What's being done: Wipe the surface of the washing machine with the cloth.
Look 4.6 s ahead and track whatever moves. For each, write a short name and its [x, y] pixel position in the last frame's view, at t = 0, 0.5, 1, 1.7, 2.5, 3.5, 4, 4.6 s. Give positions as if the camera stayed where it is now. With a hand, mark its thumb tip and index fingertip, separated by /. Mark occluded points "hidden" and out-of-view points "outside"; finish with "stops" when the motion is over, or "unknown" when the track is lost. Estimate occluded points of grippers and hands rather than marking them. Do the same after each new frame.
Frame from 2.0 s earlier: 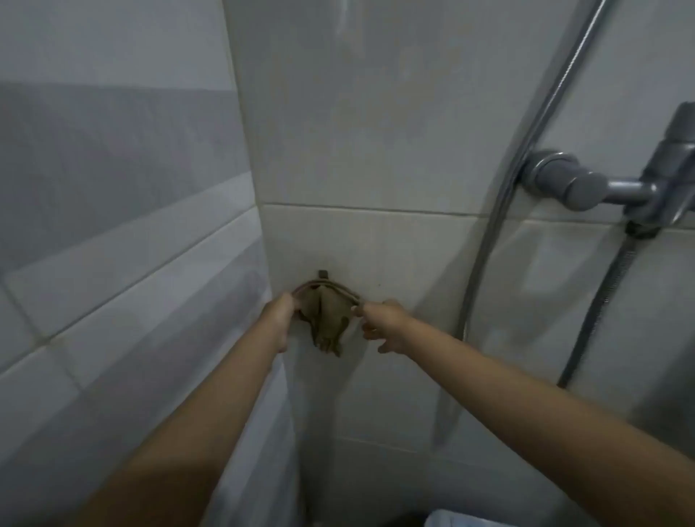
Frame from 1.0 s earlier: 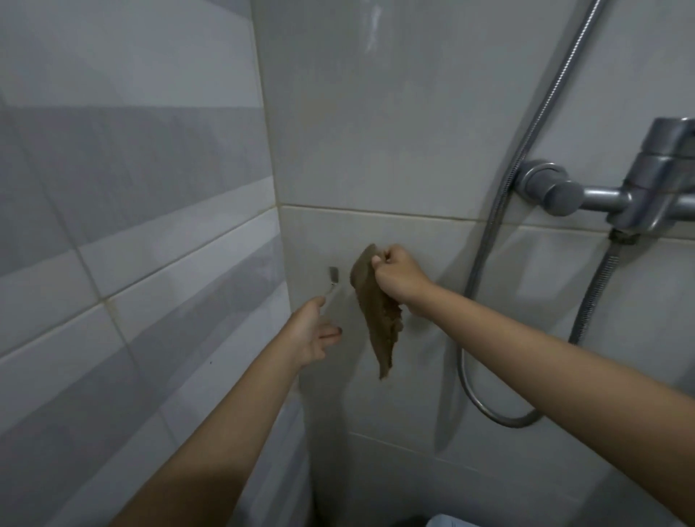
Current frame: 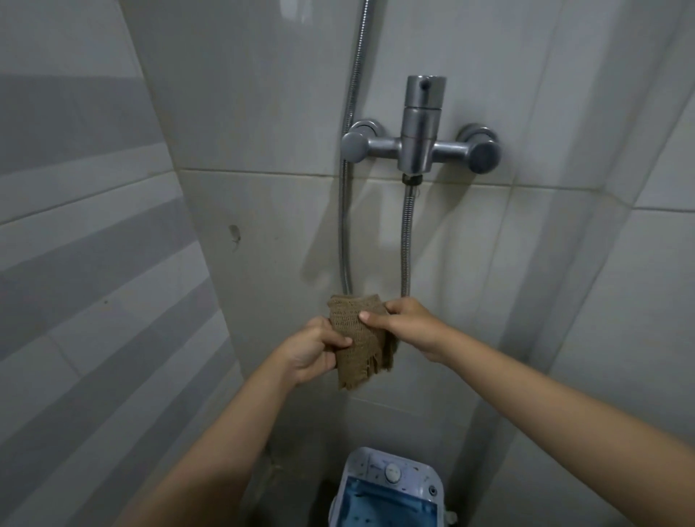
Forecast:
brown cloth: [359, 341] [380, 348] [366, 366] [358, 389] [381, 445] [375, 440] [348, 457] [330, 509]
left hand: [353, 347]/[372, 325] [374, 363]/[377, 351] [343, 356]/[362, 345] [348, 384]/[344, 359] [375, 445]/[365, 451] outside/[330, 486] outside/[340, 491] outside/[342, 496]
right hand: [357, 313]/[362, 322] [380, 319]/[378, 307] [401, 360]/[357, 352] [356, 390]/[365, 389] [382, 437]/[378, 440] [372, 451]/[374, 450] [355, 472]/[351, 446] [339, 523]/[332, 492]

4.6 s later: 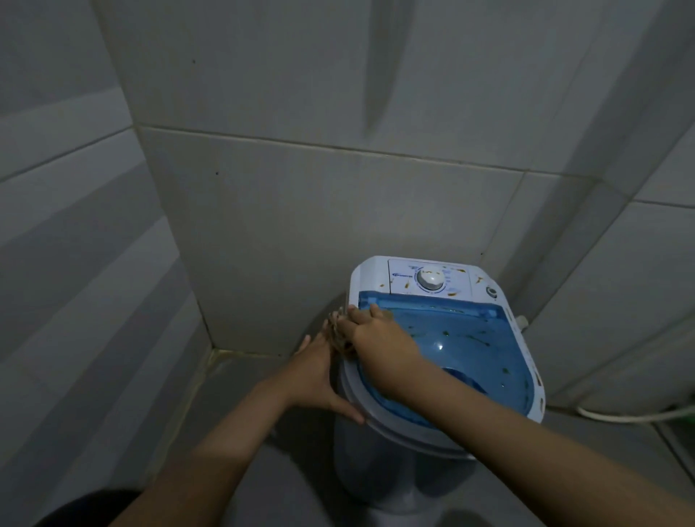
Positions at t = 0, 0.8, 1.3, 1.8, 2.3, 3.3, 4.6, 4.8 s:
brown cloth: [340, 331] [388, 426] [458, 448] [509, 291] [505, 303] [537, 402] [484, 269] [467, 257]
left hand: [369, 421]/[356, 314] [365, 414]/[345, 308] [391, 435]/[355, 319] [404, 435]/[359, 317] [409, 445]/[362, 319] [411, 443]/[361, 315] [409, 440]/[359, 313] [406, 439]/[359, 313]
right hand: [361, 347]/[340, 308] [416, 443]/[369, 399] [511, 446]/[439, 433] [521, 308]/[504, 284] [520, 323]/[513, 305] [554, 439]/[555, 388] [502, 290]/[486, 273] [480, 274]/[471, 259]

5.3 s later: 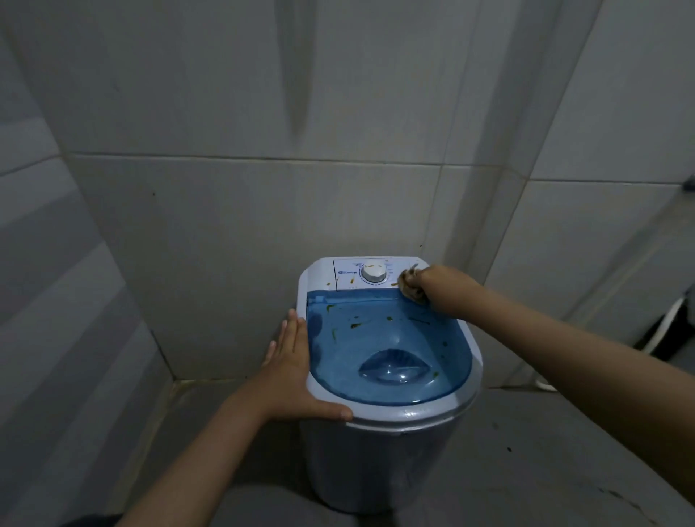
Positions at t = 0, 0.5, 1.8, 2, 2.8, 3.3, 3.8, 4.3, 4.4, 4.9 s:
brown cloth: [410, 285] [387, 252] [361, 264] [360, 271] [318, 273] [344, 293] [342, 259] [328, 264] [322, 270] [319, 317]
right hand: [428, 292]/[418, 288] [399, 262]/[388, 248] [382, 270]/[362, 243] [377, 273]/[361, 248] [334, 277]/[313, 265] [368, 302]/[345, 290] [355, 273]/[344, 258] [346, 272]/[334, 250] [339, 279]/[328, 257] [339, 319]/[316, 304]

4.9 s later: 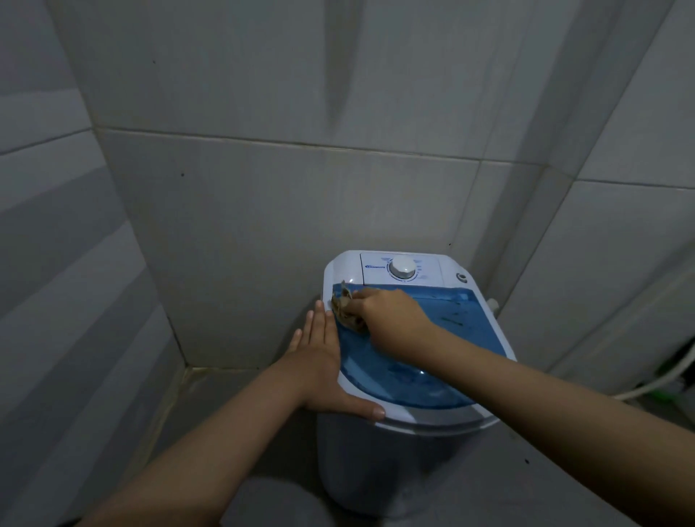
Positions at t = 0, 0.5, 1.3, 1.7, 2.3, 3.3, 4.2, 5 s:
brown cloth: [347, 311] [360, 356] [430, 388] [455, 289] [470, 328] [424, 274] [445, 359] [408, 334]
left hand: [383, 414]/[333, 305] [381, 415]/[333, 304] [381, 415]/[332, 305] [385, 414]/[351, 300] stops
right hand: [369, 314]/[344, 297] [374, 371]/[352, 344] [456, 387]/[411, 392] [480, 299]/[446, 285] [485, 351]/[465, 316] [447, 286]/[424, 277] [470, 363]/[428, 351] [424, 349]/[403, 327]

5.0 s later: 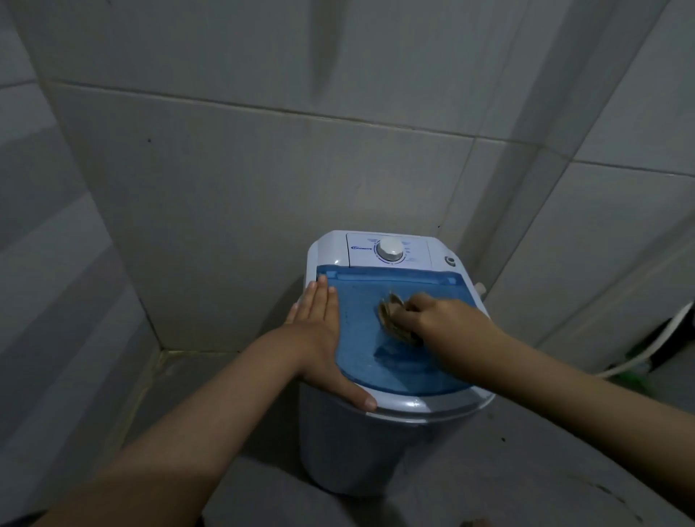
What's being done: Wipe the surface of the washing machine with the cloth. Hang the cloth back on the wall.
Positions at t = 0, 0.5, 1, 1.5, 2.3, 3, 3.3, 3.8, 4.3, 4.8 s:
brown cloth: [395, 319] [343, 259] [363, 311] [401, 342] [430, 335] [416, 368] [463, 360] [498, 286] [439, 193] outside
left hand: [372, 406]/[335, 283] [372, 405]/[334, 284] [373, 405]/[333, 286] [373, 407]/[333, 285] [373, 404]/[332, 286] [373, 405]/[332, 286] [384, 412]/[334, 283] [482, 312]/[434, 266] [426, 182]/[428, 188] outside
right hand: [411, 335]/[390, 312] [367, 263]/[338, 251] [389, 325]/[356, 309] [415, 344]/[393, 345] [444, 322]/[422, 317] [462, 378]/[404, 370] [508, 364]/[454, 366] [520, 284]/[497, 272] [510, 177]/[474, 160] outside

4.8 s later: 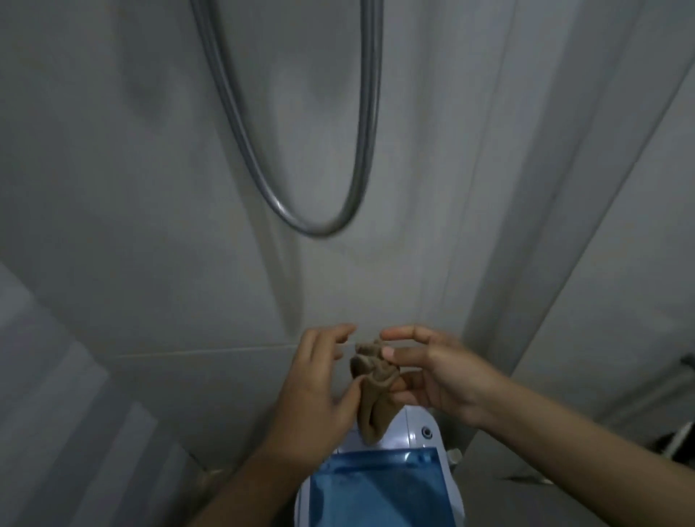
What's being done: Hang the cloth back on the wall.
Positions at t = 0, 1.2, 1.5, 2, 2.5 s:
brown cloth: [375, 389] hidden outside outside outside
right hand: [379, 353]/[374, 337] outside outside outside outside

